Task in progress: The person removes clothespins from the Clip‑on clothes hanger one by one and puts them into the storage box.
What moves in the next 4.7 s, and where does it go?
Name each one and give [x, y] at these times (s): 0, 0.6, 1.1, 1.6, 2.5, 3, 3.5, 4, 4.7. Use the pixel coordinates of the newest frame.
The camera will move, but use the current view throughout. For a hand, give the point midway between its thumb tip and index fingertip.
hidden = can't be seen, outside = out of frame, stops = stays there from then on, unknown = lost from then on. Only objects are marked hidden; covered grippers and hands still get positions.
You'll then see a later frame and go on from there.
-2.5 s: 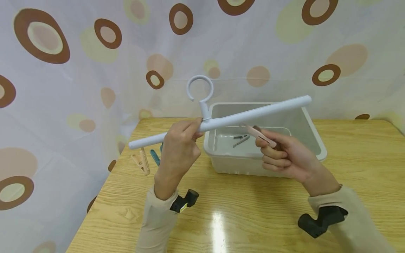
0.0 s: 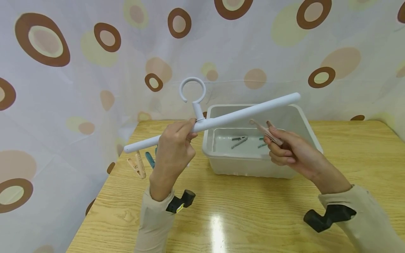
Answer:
pink clothespin: [270, 133] [271, 131] [272, 130] [271, 123] [266, 115] [258, 109] [248, 108] [250, 125] [252, 145]
right hand: [272, 138] [273, 136] [271, 136] [272, 132] [267, 121] [259, 114] [252, 115] [253, 122] [255, 132]

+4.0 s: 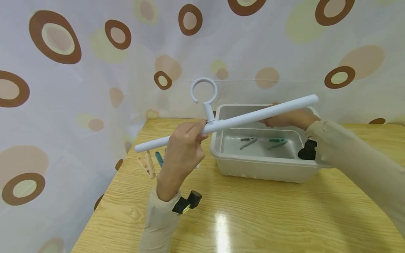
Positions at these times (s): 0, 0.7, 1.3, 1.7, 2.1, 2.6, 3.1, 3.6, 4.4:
pale blue clip-on clothes hanger: [212, 126] [211, 127] [216, 127] [222, 129] [233, 128] [252, 124] [272, 126] [286, 130] [316, 143]
pink clothespin: [261, 125] [263, 147] stops
peach clothespin: [147, 166] [147, 166] [151, 166] [156, 164] [163, 156] [178, 145] [190, 135] [201, 130] [216, 135]
teal clothespin: [160, 159] [159, 159] [164, 159] [170, 158] [178, 151] [194, 142] [209, 137] [220, 134] [243, 149]
white clothespin: [197, 166] [197, 166] [201, 166] [205, 166] hidden hidden hidden hidden [271, 154]
left hand: [211, 128] [209, 129] [215, 130] [220, 131] [229, 128] [248, 124] [266, 126] [279, 128] [227, 132]
right hand: [264, 124] [265, 133] [275, 116] [290, 101] [301, 105] [282, 129] [280, 131] [296, 137] [329, 151]

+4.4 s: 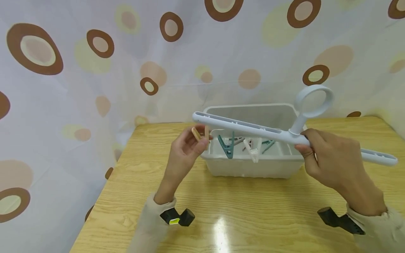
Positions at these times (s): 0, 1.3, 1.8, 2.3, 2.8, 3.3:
pale blue clip-on clothes hanger: [293, 138] [296, 142] [303, 147] [305, 156] [305, 167] [309, 176]
peach clothespin: [201, 136] [191, 137] [194, 127] [206, 111] [226, 95] [238, 84]
teal clothespin: [228, 148] [233, 150] [238, 159] [240, 170] [241, 185] [245, 193]
white clothespin: [254, 151] [259, 153] [265, 162] [268, 172] [269, 185] [273, 193]
left hand: [211, 132] [196, 134] [197, 126] [209, 113] [227, 99] [240, 89]
right hand: [304, 144] [306, 147] [313, 151] [316, 160] [315, 169] [319, 178]

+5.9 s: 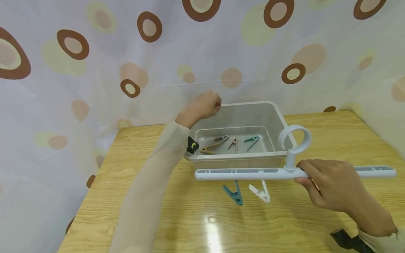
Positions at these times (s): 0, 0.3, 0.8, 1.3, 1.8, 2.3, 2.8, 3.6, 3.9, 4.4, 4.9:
pale blue clip-on clothes hanger: [289, 174] [286, 171] [282, 163] [285, 158] [277, 155] [274, 151] [277, 150] [280, 155] [279, 158] [279, 158] [285, 156]
teal clothespin: [235, 195] [233, 193] [229, 186] [231, 180] [223, 177] [219, 176] [213, 165] [213, 177] [213, 177] [210, 167] [212, 168]
white clothespin: [261, 193] [259, 191] [254, 184] [256, 178] [248, 175] [247, 171] [245, 166] [247, 171] [247, 178] [243, 170] [248, 169]
left hand: [219, 110] [219, 103] [204, 112] [185, 146] [222, 184] [235, 178] [220, 168] [221, 170] [217, 174] [216, 166] [218, 171]
right hand: [302, 176] [298, 174] [294, 164] [299, 161] [290, 159] [285, 150] [288, 149] [290, 153] [290, 158] [295, 159] [299, 158]

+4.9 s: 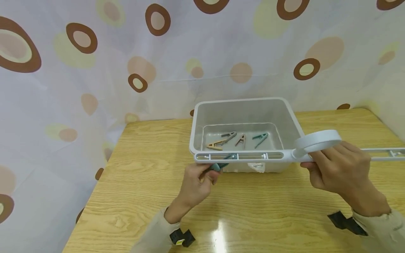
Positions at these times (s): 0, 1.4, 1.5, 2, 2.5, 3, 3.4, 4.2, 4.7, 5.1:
pale blue clip-on clothes hanger: [296, 155] [301, 163] [301, 164] [302, 164] [302, 162] [304, 164] [310, 164] [314, 164] [312, 167] [310, 169]
teal clothespin: [219, 165] [218, 166] [218, 166] [217, 175] [212, 175] [201, 166] [200, 161] [207, 148] [203, 129] [214, 123]
white clothespin: [257, 167] [261, 180] [263, 180] [263, 181] [265, 179] [266, 180] [270, 180] [273, 180] [272, 184] [272, 186]
left hand: [226, 169] [220, 165] [221, 168] [224, 172] [218, 172] [212, 161] [210, 155] [205, 148] [208, 134] [215, 128]
right hand: [311, 157] [314, 164] [315, 164] [314, 163] [315, 162] [317, 163] [323, 163] [327, 164] [324, 166] [323, 169]

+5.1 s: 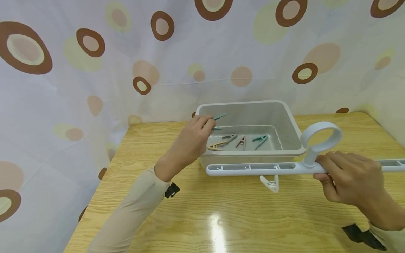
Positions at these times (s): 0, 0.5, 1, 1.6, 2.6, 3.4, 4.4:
pale blue clip-on clothes hanger: [308, 167] [308, 170] [310, 171] [311, 169] [310, 170] [308, 169] [303, 161]
teal clothespin: [215, 123] [222, 121] [229, 109] [233, 106] [217, 125] [214, 147] [214, 147]
left hand: [216, 129] [222, 124] [230, 116] [235, 114] [222, 137] [218, 121] [214, 134]
right hand: [320, 167] [320, 169] [320, 169] [322, 168] [319, 169] [318, 168] [314, 159]

